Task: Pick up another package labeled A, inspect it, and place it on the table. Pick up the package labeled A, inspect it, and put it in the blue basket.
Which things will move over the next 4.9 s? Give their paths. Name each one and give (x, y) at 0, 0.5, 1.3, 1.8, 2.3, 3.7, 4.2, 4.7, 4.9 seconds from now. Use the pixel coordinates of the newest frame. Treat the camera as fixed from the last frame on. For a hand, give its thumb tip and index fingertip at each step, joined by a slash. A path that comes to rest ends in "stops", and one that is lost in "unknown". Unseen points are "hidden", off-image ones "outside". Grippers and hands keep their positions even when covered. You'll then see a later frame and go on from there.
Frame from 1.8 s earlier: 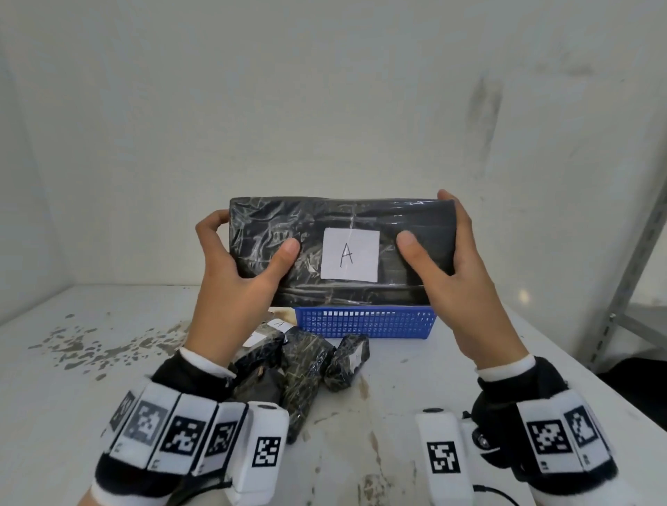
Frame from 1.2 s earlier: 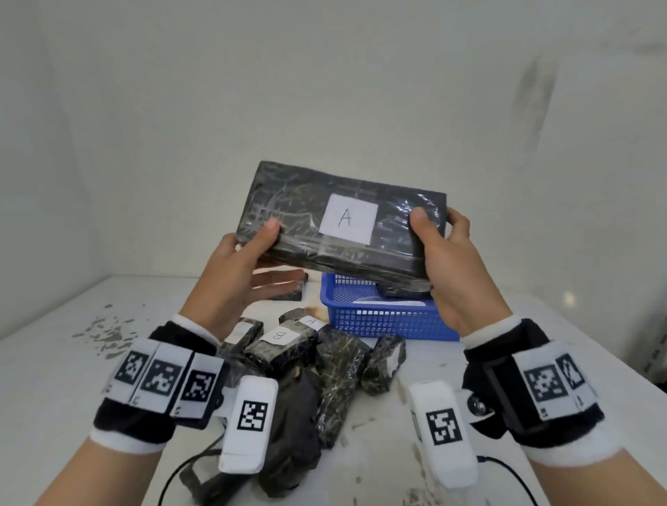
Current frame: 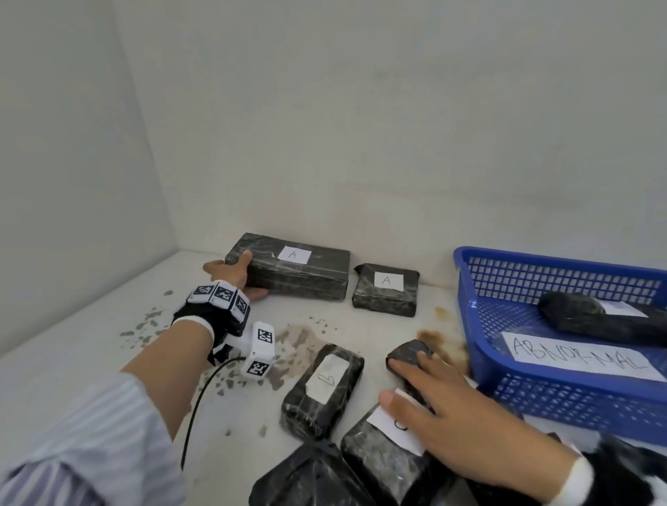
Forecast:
large black wrapped box with white A label: (292, 266) (302, 267) (304, 282) stops
left hand: (255, 253)/(234, 266) (270, 262)/(256, 272) (257, 293)/(255, 315) (300, 434)/(309, 450) unknown
right hand: (379, 385)/(382, 345) (380, 386)/(382, 348) (435, 380)/(420, 364) unknown

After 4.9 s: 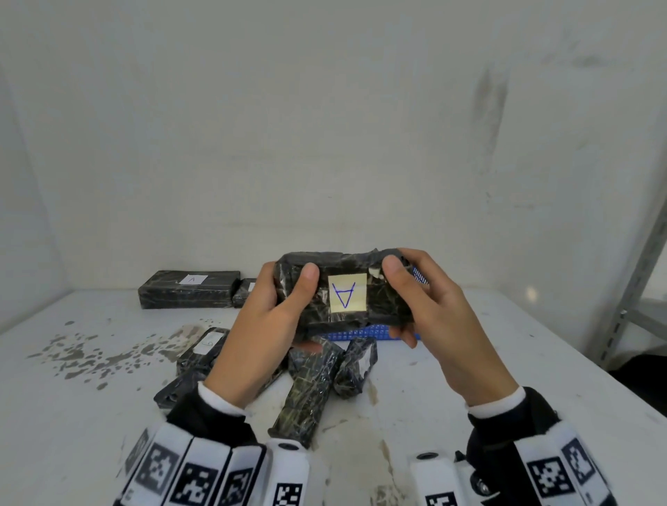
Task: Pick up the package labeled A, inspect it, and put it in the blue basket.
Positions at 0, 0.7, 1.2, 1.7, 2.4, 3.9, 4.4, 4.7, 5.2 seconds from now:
black wrapped package with yellow A label: (344, 292) (360, 301) (355, 288) (357, 294) (347, 286) (343, 302) (345, 302) (348, 302) (352, 305)
left hand: (316, 268)/(318, 270) (335, 275)/(328, 271) (322, 273)/(326, 269) (339, 292)/(326, 266) (329, 293)/(299, 254) (333, 294)/(302, 266) (333, 286)/(316, 272) (332, 284)/(317, 267) (306, 271)/(320, 281)
right hand: (391, 263)/(381, 260) (378, 283)/(387, 252) (396, 271)/(389, 253) (385, 287)/(391, 262) (387, 293)/(400, 234) (368, 300)/(382, 265) (360, 295)/(370, 274) (367, 292)/(379, 256) (384, 280)/(373, 268)

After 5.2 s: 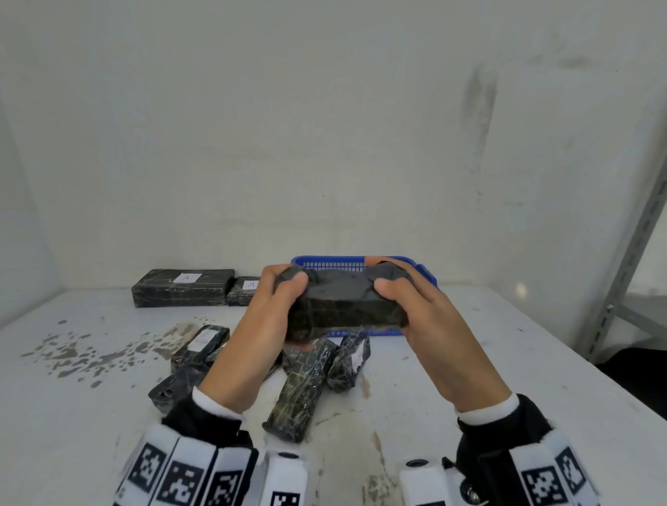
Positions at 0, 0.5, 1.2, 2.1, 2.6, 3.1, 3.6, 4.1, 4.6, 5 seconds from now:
black wrapped package with yellow A label: (344, 300) (344, 301) (344, 299) (336, 268) (340, 264) (340, 267) (345, 267) (345, 276) (345, 278) (342, 271)
left hand: (297, 267)/(311, 276) (323, 285)/(320, 279) (321, 275)/(320, 279) (307, 268)/(299, 233) (319, 259)/(295, 231) (333, 256)/(294, 232) (329, 248)/(316, 257) (307, 236)/(316, 255) (322, 251)/(318, 258) (334, 256)/(311, 243)
right hand: (373, 274)/(363, 263) (373, 278)/(359, 267) (362, 292)/(362, 259) (377, 254)/(369, 235) (369, 257)/(371, 224) (362, 261)/(368, 229) (364, 250)/(370, 240) (381, 242)/(370, 248) (387, 255)/(373, 244) (387, 254)/(368, 260)

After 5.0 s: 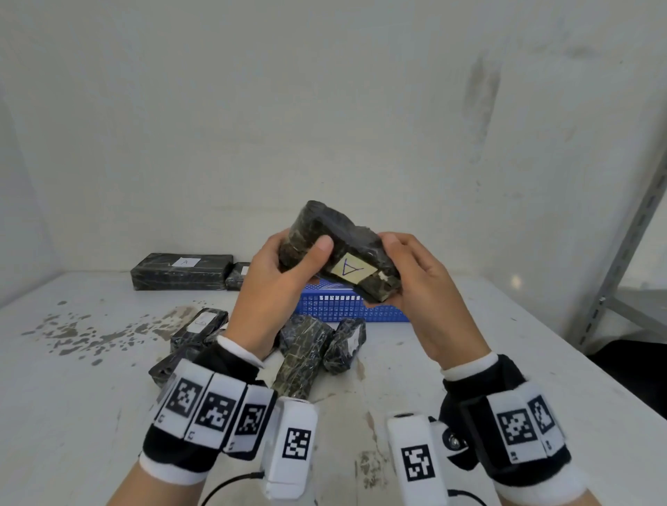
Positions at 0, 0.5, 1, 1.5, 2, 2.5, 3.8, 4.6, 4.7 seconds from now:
black wrapped package with yellow A label: (340, 254) (332, 263) (340, 279) (342, 273) (342, 249) (346, 243) (350, 273) (349, 261) (349, 260)
left hand: (332, 237)/(310, 226) (347, 271)/(316, 221) (330, 247)/(332, 233) (335, 242)/(332, 228) (319, 230)/(318, 237) (331, 248)/(324, 230) (339, 235)/(337, 235) (334, 240)/(345, 239) (335, 241)/(344, 241)
right hand: (385, 238)/(366, 243) (348, 251)/(346, 223) (345, 260)/(347, 234) (358, 253)/(351, 235) (356, 264)/(353, 240) (352, 264)/(374, 221) (356, 242)/(356, 235) stops

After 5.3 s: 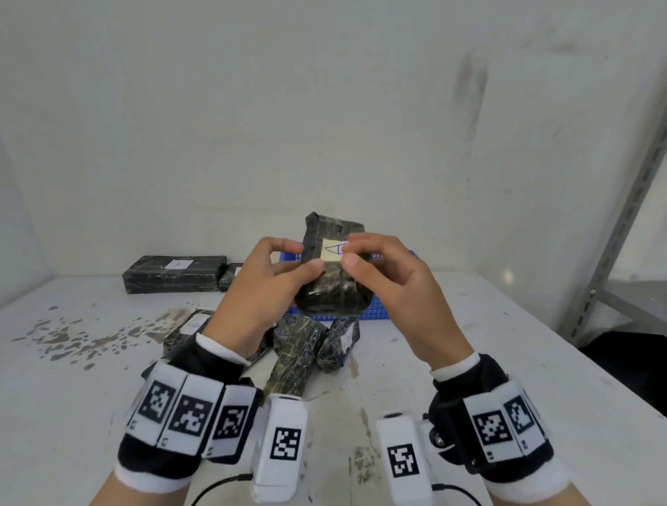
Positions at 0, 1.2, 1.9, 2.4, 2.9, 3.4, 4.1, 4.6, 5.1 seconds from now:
black wrapped package with yellow A label: (333, 265) (338, 276) (332, 272) (337, 282) (338, 257) (336, 257) (330, 266) (351, 231) (376, 260)
left hand: (321, 259)/(307, 247) (337, 242)/(333, 233) (325, 234)/(327, 245) (325, 234)/(344, 240) (334, 261)/(293, 218) (335, 261)/(296, 217) (312, 239)/(294, 235) (310, 218)/(296, 222) (291, 256)/(277, 253)
right hand: (346, 263)/(346, 250) (347, 255)/(360, 222) (348, 247)/(340, 232) (360, 242)/(360, 220) (372, 246)/(380, 218) (348, 271)/(373, 229) (362, 239)/(367, 234) (382, 224)/(389, 207) (393, 257)/(401, 253)

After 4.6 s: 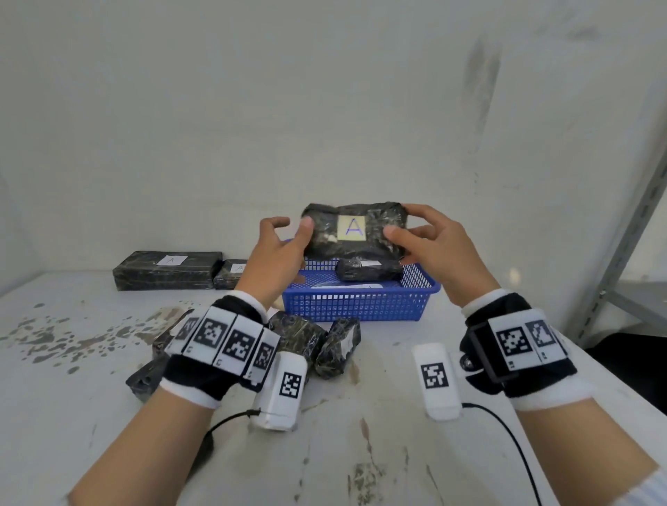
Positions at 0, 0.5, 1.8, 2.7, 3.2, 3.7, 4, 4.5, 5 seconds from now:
black wrapped package with yellow A label: (353, 230) (378, 256) (375, 277) stops
long narrow taped package with white A label: (294, 340) (294, 340) (294, 340) (296, 328) (318, 286) (331, 284) (325, 268) (315, 225) (327, 217)
left hand: (308, 215)/(293, 218) (289, 254)/(274, 250) (285, 254)/(267, 246) (240, 301)/(237, 318) (257, 290)/(270, 272) (282, 282)/(283, 259) (293, 268)/(278, 247) (298, 224)/(267, 207) (317, 212)/(282, 199)
right hand: (387, 223)/(395, 204) (397, 256)/(405, 252) (392, 257)/(393, 259) (323, 327)/(327, 303) (365, 297)/(378, 240) (378, 284)/(378, 254) (373, 266)/(375, 232) (351, 227)/(366, 196) (339, 221)/(372, 197)

